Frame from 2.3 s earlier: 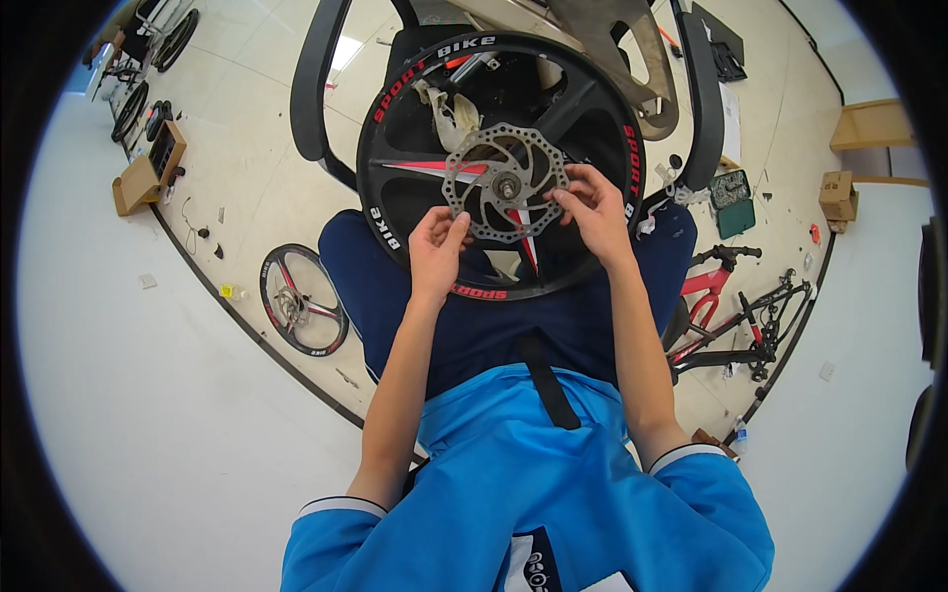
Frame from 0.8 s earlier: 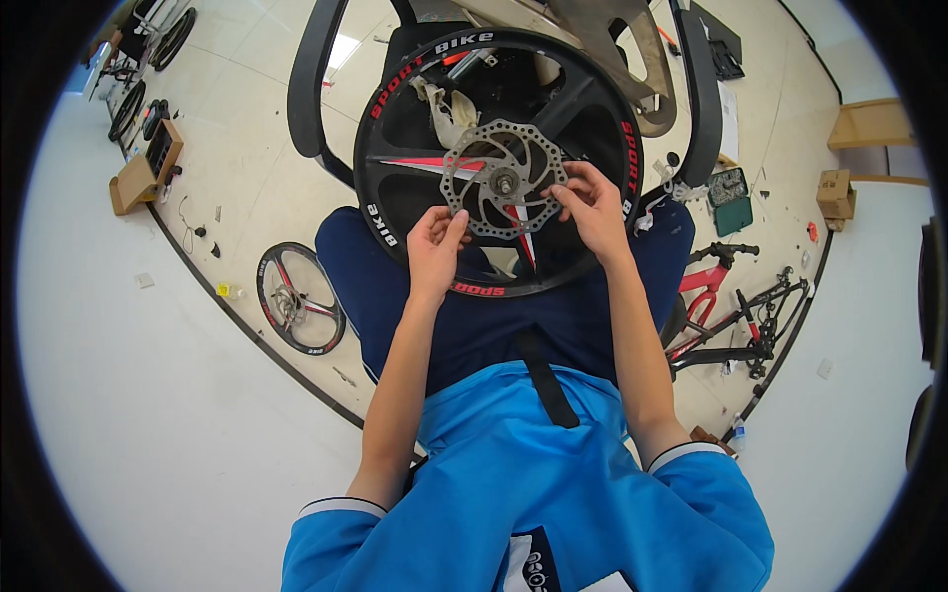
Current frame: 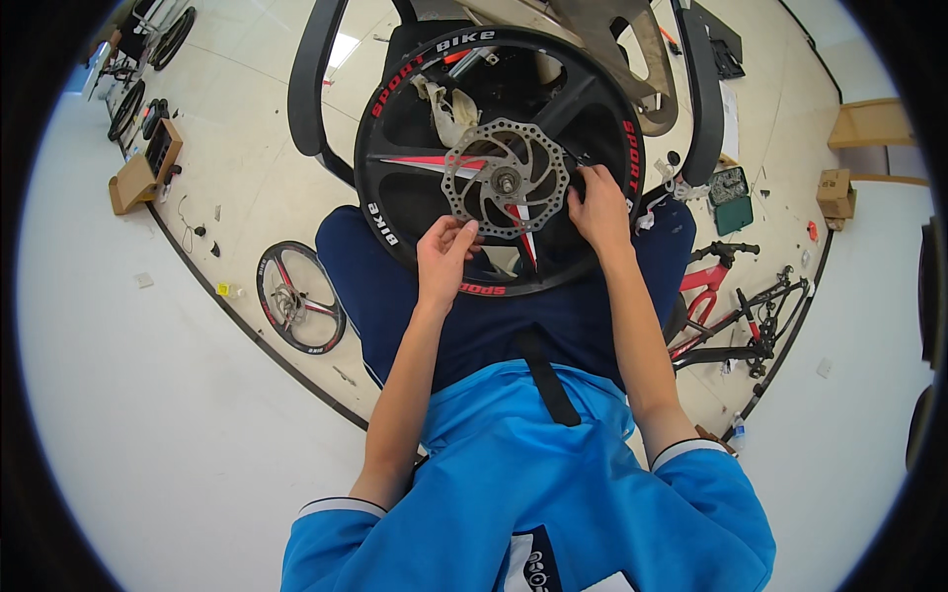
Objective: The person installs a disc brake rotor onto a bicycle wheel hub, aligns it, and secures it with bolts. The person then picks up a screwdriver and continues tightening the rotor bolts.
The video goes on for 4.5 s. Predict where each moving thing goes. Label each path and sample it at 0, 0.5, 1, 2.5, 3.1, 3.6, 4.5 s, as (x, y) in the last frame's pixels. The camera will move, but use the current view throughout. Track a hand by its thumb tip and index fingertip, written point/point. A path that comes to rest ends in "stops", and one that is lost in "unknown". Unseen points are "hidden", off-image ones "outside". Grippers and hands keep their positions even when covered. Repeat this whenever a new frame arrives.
left hand: (473, 224)/(475, 226) (476, 226)/(478, 234) (477, 225)/(479, 231) (478, 224)/(481, 231) (470, 179)/(475, 181) stops
right hand: (575, 187)/(579, 167) (577, 168)/(582, 166) (578, 168)/(578, 162) (558, 168)/(557, 167) (552, 170)/(553, 166) (556, 171)/(550, 166) (547, 225)/(550, 216)

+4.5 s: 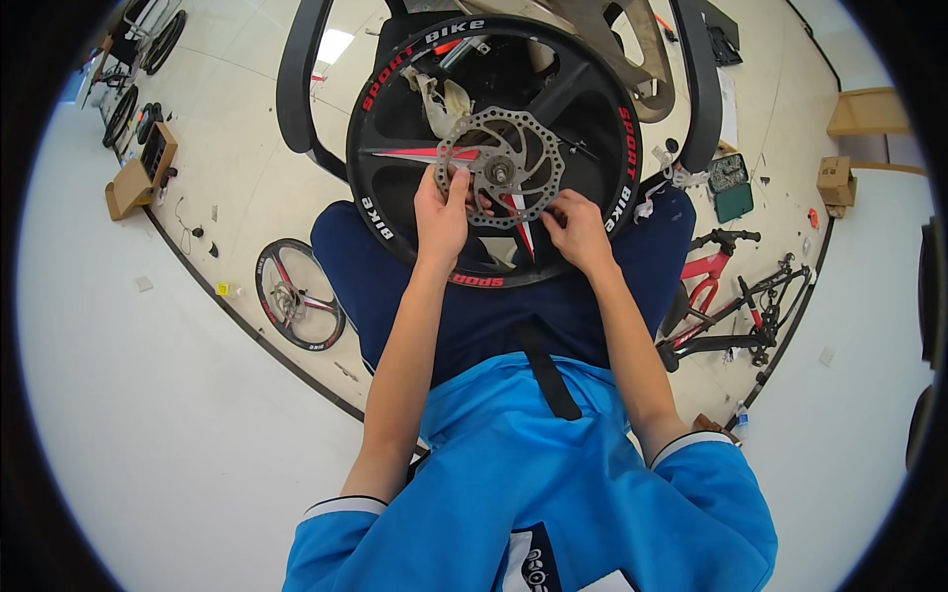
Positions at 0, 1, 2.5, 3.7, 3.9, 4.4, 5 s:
small dark rotor bolt: hidden hidden hidden hidden (567, 146) (518, 153) (509, 153)
right hand: (544, 215)/(547, 206) (526, 176)/(523, 161) (526, 178)/(527, 162) (569, 155)/(573, 149) (569, 148)/(578, 147) (527, 161)/(524, 144) (518, 161)/(513, 146)

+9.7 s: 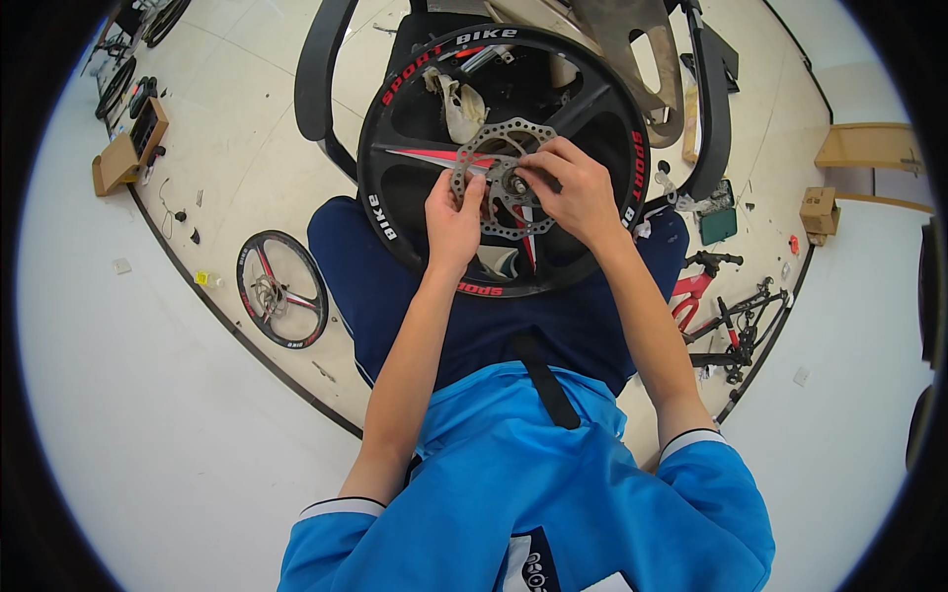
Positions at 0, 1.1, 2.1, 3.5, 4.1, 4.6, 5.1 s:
black three-spoke bicycle wheel: (504, 160) (504, 160) (504, 160) (504, 160) (504, 160) (507, 161) (494, 109)
silver disc brake rotor: (512, 179) (513, 179) (514, 180) (517, 179) (462, 48) stops
left hand: (479, 175)/(482, 180) (480, 175)/(482, 178) (480, 176)/(480, 183) (450, 191)/(478, 201) (434, 216)/(456, 227) (469, 223)/(466, 229) (454, 153)/(455, 160)
right hand: (525, 173)/(529, 161) (524, 173)/(534, 164) (591, 163)/(589, 162) (575, 241)/(575, 238) (603, 227)/(606, 225) (597, 240)/(593, 239) (583, 188)/(576, 201)

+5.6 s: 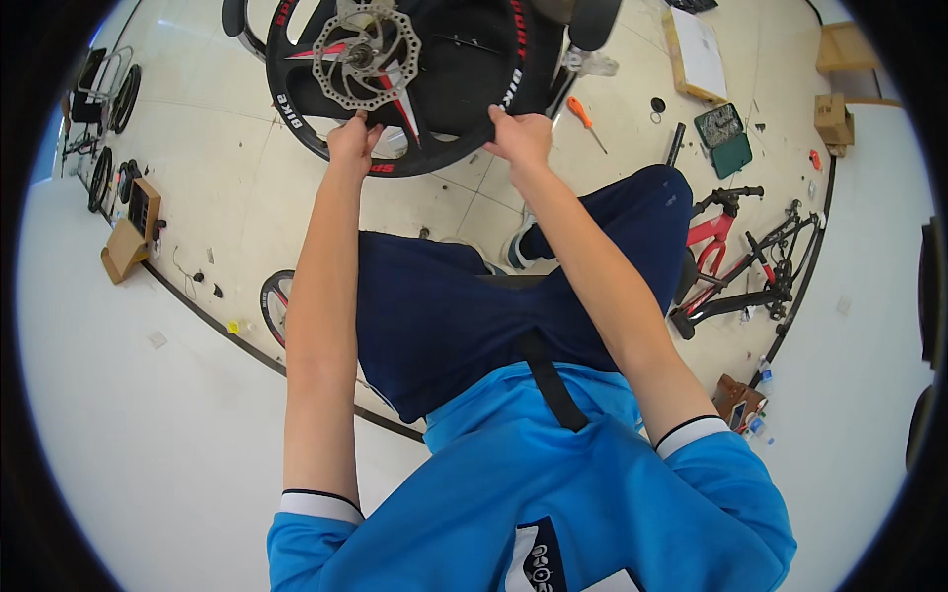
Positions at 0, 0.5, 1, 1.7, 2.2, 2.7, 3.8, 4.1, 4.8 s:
black three-spoke bicycle wheel: (400, 52) (373, 47) (361, 45) (296, 50) (302, 89) (301, 102) hidden hidden hidden
left hand: (363, 111)/(368, 114) (395, 106)/(376, 107) (404, 120)/(361, 120) (371, 131)/(351, 131) (384, 138)/(347, 127) (379, 128)/(345, 125) (389, 120)/(358, 133) (397, 110)/(365, 125) (436, 159)/(399, 166)
right hand: (489, 109)/(492, 129) (464, 153)/(472, 162) (503, 200)/(495, 203) (519, 193)/(517, 195) (500, 161)/(504, 172) (507, 164)/(511, 172) (484, 31)/(481, 21) (483, 36)/(486, 32) (549, 164)/(548, 159)

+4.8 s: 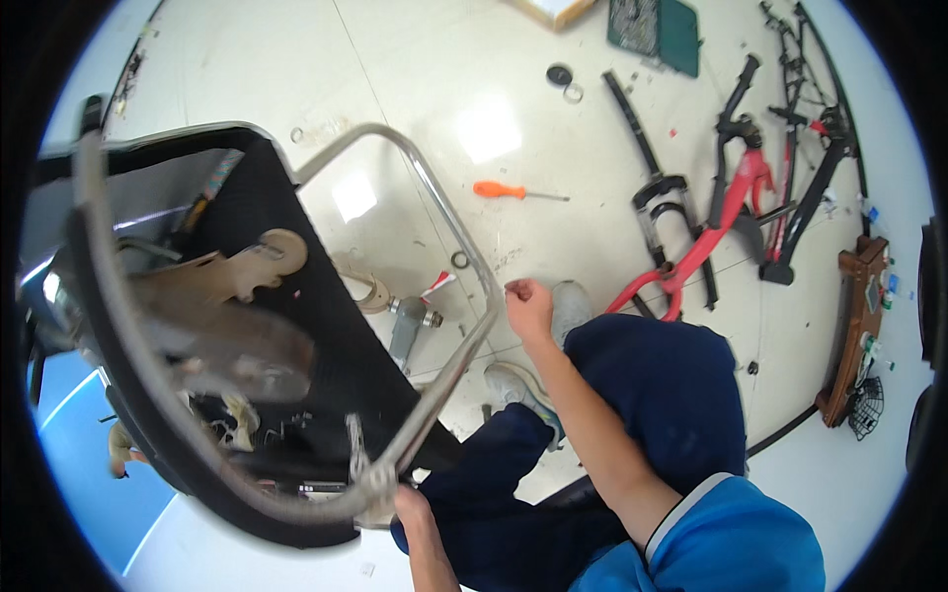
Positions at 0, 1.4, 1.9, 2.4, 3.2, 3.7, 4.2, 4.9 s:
black three-spoke bicycle wheel: hidden (314, 355) (313, 438) (320, 456) stops
silver disc brake rotor: (307, 549) (307, 549) (307, 549) (307, 549) (307, 549) (307, 549) (307, 549) (311, 509)
left hand: (352, 448)/(354, 449) (288, 434)/(286, 419) (331, 468)/(334, 453) (356, 488)/(363, 480) (330, 497)/(356, 479) (324, 506)/(355, 491) (338, 526)/(333, 512) (328, 471)/(324, 465)
right hand: (507, 294)/(503, 289) (488, 369)/(481, 354) (505, 356)/(494, 317) (520, 273)/(501, 229) (451, 302)/(500, 313) (485, 333)/(542, 340) (510, 404)/(496, 403) (376, 477)/(393, 477)

